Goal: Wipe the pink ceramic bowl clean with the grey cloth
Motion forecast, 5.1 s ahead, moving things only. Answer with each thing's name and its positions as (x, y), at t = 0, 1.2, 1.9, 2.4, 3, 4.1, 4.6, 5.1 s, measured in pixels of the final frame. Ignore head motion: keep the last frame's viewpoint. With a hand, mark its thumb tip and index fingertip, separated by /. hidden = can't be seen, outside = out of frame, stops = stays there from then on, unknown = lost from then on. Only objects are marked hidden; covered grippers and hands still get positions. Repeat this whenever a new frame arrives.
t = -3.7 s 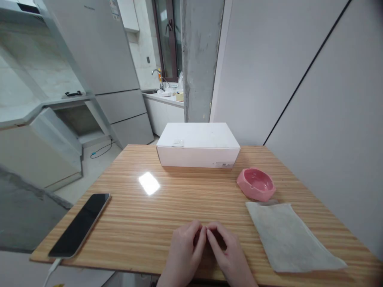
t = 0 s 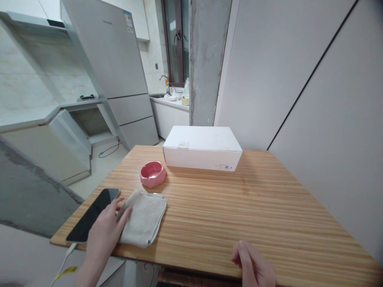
left hand: (129, 207)/(126, 199) (208, 223)/(212, 232) (208, 223)/(212, 233) (208, 224)/(211, 234) (209, 224)/(211, 234) (208, 223)/(211, 234) (166, 192)/(160, 180) unknown

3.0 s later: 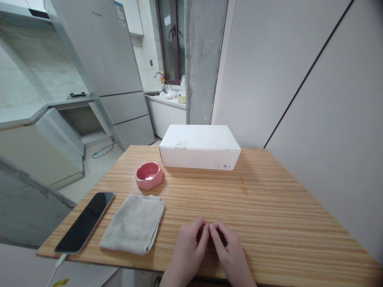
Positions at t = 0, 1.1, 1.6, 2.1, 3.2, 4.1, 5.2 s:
pink ceramic bowl: (149, 175) (149, 175) (149, 175) hidden (203, 180) stops
grey cloth: (134, 224) (134, 224) (134, 224) (134, 224) (134, 224) (176, 216) (236, 172)
left hand: (208, 226)/(211, 236) (208, 225)/(210, 236) (164, 195)/(156, 182) unknown
right hand: (209, 227)/(208, 239) (210, 226)/(207, 238) (211, 227)/(205, 229) (209, 227)/(204, 229) (210, 227)/(205, 230) (209, 218)/(193, 223) (238, 170)/(237, 164)

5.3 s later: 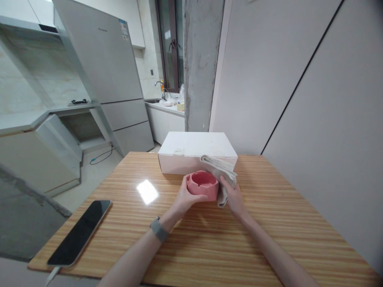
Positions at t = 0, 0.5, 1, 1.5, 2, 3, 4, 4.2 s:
pink ceramic bowl: (203, 186) (203, 204) (200, 204) (200, 204) (199, 206) (198, 199) stops
grey cloth: (221, 175) (206, 181) (202, 185) (209, 184) (208, 185) (213, 183) stops
left hand: (207, 197)/(196, 175) (196, 182)/(203, 187) (195, 181)/(201, 185) (202, 185)/(204, 180) (200, 182)/(206, 187) (201, 183)/(207, 177) (201, 184)/(209, 176) (198, 182)/(207, 177)
right hand: (221, 176)/(218, 172) (210, 185)/(202, 184) (207, 195)/(196, 190) (203, 196)/(198, 201) (201, 199)/(199, 206) (204, 195)/(201, 197) (202, 192)/(201, 195) (199, 195)/(198, 194)

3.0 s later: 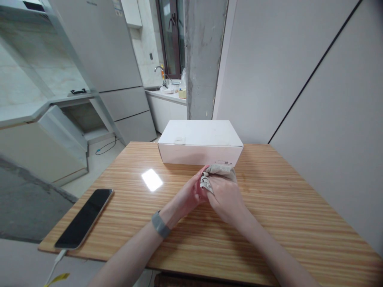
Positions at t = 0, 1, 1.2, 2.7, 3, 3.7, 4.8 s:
pink ceramic bowl: (200, 189) (201, 188) (199, 187) (199, 183) (204, 176) (200, 178) (204, 175)
left hand: (203, 173)/(210, 166) (203, 174)/(211, 166) (199, 171)/(210, 167) (197, 170)/(209, 172) (206, 178)/(213, 172) (199, 175)/(209, 174) (206, 177)/(214, 173)
right hand: (206, 185)/(203, 187) (204, 182)/(203, 185) (201, 185)/(200, 184) (203, 185)/(200, 189) (209, 178)/(207, 184) (205, 183)/(202, 188) (210, 178)/(209, 188)

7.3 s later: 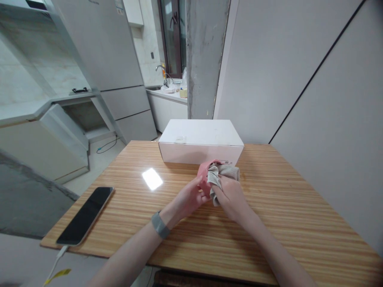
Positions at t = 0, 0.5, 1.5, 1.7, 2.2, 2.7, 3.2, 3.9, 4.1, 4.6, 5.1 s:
grey cloth: (220, 175) (213, 177) (215, 178) (213, 178) (220, 177) (213, 178) (219, 179) (223, 178) (222, 178) (214, 181) (221, 178)
left hand: (205, 176)/(211, 176) (197, 171)/(211, 171) (200, 174)/(212, 173) (195, 170)/(212, 170) (204, 176)/(215, 175) (196, 172)/(210, 172) (208, 180)/(215, 177) (210, 183)/(215, 178) (211, 183)/(216, 176) (197, 171)/(210, 175) (208, 180)/(217, 180)
right hand: (210, 181)/(209, 188) (203, 191)/(200, 192) (206, 186)/(205, 189) (205, 189)/(203, 192) (213, 177)/(215, 190) (206, 188)/(205, 192) (210, 176)/(213, 191) (217, 175)/(217, 190) (216, 176)/(216, 189) (207, 188)/(207, 194) (215, 177)/(218, 191)

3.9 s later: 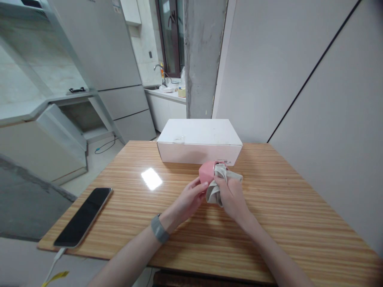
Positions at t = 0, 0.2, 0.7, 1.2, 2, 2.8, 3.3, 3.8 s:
pink ceramic bowl: (207, 174) (206, 173) (199, 179) (205, 173) (205, 173) (197, 178) (206, 173) (200, 175)
grey cloth: (221, 178) (220, 177) (212, 180) (219, 178) (220, 178) (209, 181) (220, 179) (213, 180)
left hand: (209, 183)/(214, 178) (210, 183)/(215, 175) (195, 170)/(208, 175) (206, 179)/(215, 179) (206, 180)/(214, 178) (193, 172)/(206, 174) (206, 178)/(215, 176) (198, 173)/(209, 179)
right hand: (216, 175)/(215, 189) (214, 175)/(215, 188) (205, 188)/(205, 194) (214, 177)/(216, 190) (215, 177)/(213, 189) (202, 188)/(202, 193) (215, 180)/(211, 189) (208, 185)/(207, 192)

